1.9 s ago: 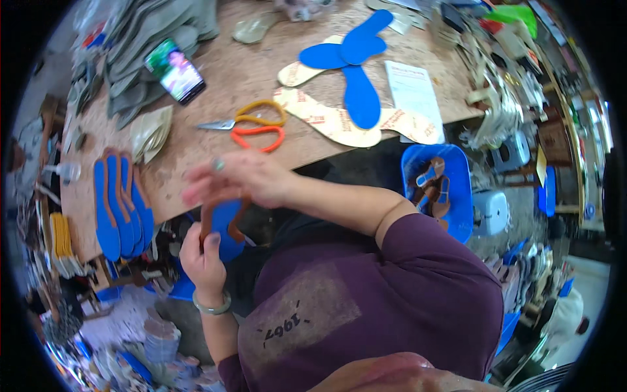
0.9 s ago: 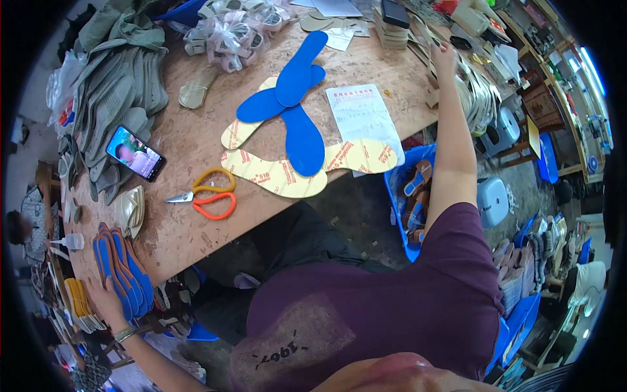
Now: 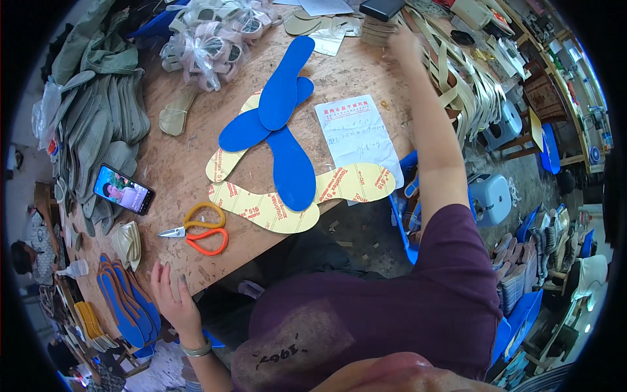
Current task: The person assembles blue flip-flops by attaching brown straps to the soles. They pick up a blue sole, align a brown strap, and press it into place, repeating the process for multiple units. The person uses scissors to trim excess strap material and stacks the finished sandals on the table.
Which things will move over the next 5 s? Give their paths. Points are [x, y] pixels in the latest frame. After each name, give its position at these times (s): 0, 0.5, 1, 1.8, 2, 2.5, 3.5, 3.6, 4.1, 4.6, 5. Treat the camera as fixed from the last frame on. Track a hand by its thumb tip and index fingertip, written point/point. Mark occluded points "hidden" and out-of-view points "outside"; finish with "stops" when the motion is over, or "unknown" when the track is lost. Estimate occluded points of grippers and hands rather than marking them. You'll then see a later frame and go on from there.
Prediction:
stack of beige heel pieces: [377, 30] [377, 30] [377, 30] [377, 30] [377, 30] [386, 29] [369, 36] [366, 39] [350, 32] stops
black phone: [382, 7] [382, 7] [382, 7] [382, 7] [382, 7] [390, 7] [371, 14] [367, 16] [314, 23] stops
large bundle of beige straps: [458, 78] [458, 78] [466, 69] [459, 73] [462, 75] [456, 74] [456, 74] [456, 74] [456, 74] [456, 74] [442, 57]
left hand: [179, 281]/[167, 265] [202, 285]/[195, 272] [229, 286]/[224, 274] [243, 283]/[241, 271] [245, 283]/[243, 271] [256, 283]/[254, 271] [270, 275]/[268, 263] [272, 272]/[270, 261] [258, 228]/[252, 212] [261, 230]/[255, 212] [263, 230]/[256, 213]
right hand: [392, 38]/[403, 28] [487, 34]/[479, 30] [439, 46]/[447, 48] [431, 77]/[433, 77] [460, 73]/[459, 75] [379, 37]/[411, 23] [356, 41]/[389, 21] [353, 44]/[386, 22] [384, 4]/outside outside [379, 7]/outside

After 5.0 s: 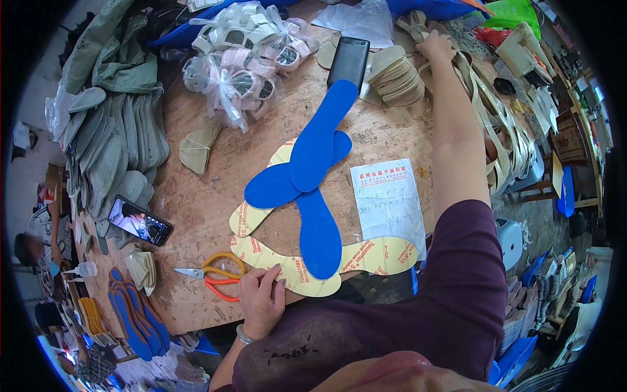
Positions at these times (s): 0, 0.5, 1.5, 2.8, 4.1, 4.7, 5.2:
large bundle of beige straps: [478, 103] [488, 87] [411, 202] [388, 288] [262, 275] [403, 265] [482, 243]
left hand: [281, 283]/[276, 269] [277, 281]/[273, 268] [387, 288]/[396, 257] outside [251, 342]/[250, 328] [267, 346]/[273, 336] [143, 325]/[143, 312]
right hand: [420, 42]/[432, 30] [504, 63]/[512, 44] [419, 300]/[451, 266] outside/[349, 386] [245, 343]/[232, 299] [476, 292]/[480, 245] [592, 269]/[595, 252]

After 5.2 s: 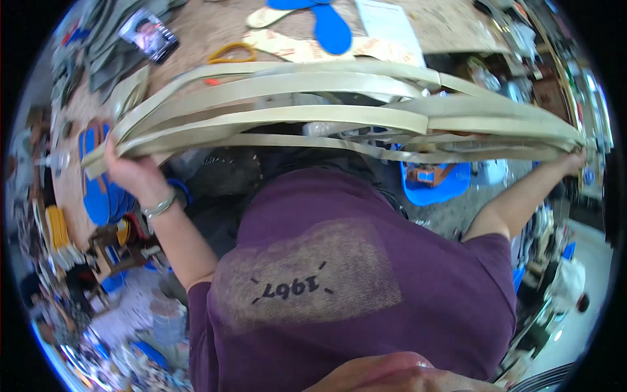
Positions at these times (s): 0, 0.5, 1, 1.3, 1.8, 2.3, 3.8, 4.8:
large bundle of beige straps: [470, 125] [532, 175] [530, 104] outside [472, 29] stops
small bundle of beige straps: [225, 113] [213, 139] [229, 112] [246, 71] [248, 79] [204, 135] [183, 159] [185, 140]
left hand: [111, 136]/[116, 123] [95, 148]/[102, 141] [150, 95]/[153, 83] [225, 51]/[229, 45] [234, 53]/[242, 51] [197, 124]/[214, 112] [162, 166]/[163, 158] [152, 156]/[159, 139]
right hand: [580, 127]/[580, 121] [568, 196]/[569, 196] unknown

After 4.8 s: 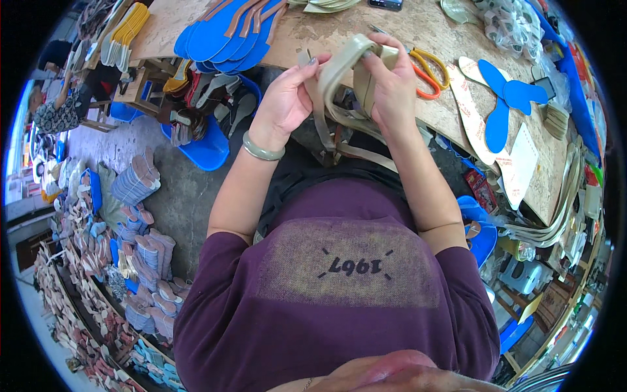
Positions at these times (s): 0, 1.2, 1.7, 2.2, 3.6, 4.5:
small bundle of beige straps: [353, 83] hidden [560, 155] hidden hidden hidden
single beige strap: [317, 108] [243, 116] [315, 133] hidden [313, 141] [321, 136]
left hand: [311, 61]/[326, 56] [241, 91]/[263, 81] [342, 87]/[341, 81] [383, 115]/[391, 117] [225, 161]/[208, 155] [215, 209]/[213, 205]

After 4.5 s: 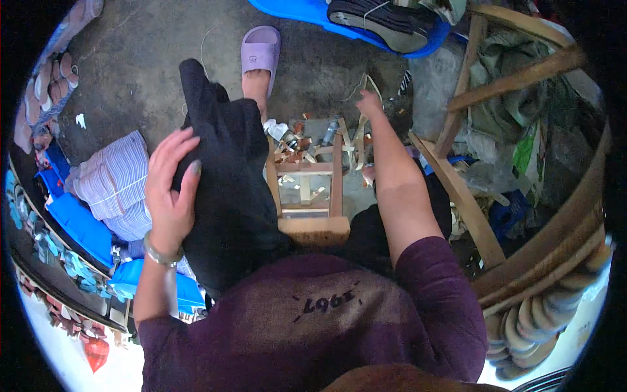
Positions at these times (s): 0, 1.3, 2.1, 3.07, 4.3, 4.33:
single beige strap: [362, 122] [364, 280] [409, 340] [419, 346] stops
right hand: [360, 102]/[361, 92] [394, 323]/[398, 317] [419, 358]/[424, 357] [422, 351]/[421, 348] [409, 355]/[412, 351] [409, 356]/[412, 352]

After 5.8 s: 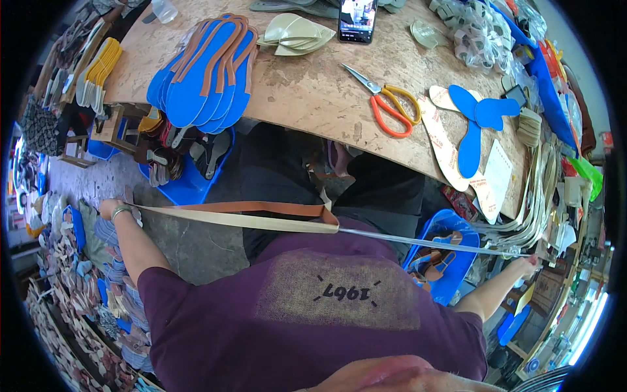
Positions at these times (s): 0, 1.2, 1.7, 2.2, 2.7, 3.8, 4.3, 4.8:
single beige strap: [255, 220] [317, 201] [285, 194] [291, 199] [326, 185] [309, 164] [305, 158] [321, 167]
clear backing film strip: [431, 244] [331, 205] [388, 212] [437, 238] [426, 211] [491, 279] [428, 236] [465, 226]
left hand: [110, 202]/[115, 201] [317, 201]/[319, 198] [254, 194]/[258, 188] [216, 191]/[217, 186] [317, 190]/[316, 186] [300, 156]/[293, 157] [304, 161]/[297, 164] [316, 169]/[316, 165]
right hand: [536, 259]/[537, 251] [337, 207]/[333, 205] [436, 222]/[435, 222] [515, 253]/[513, 255] [359, 191]/[359, 185] [522, 280]/[517, 278] [402, 240]/[399, 241] [409, 216]/[408, 213]

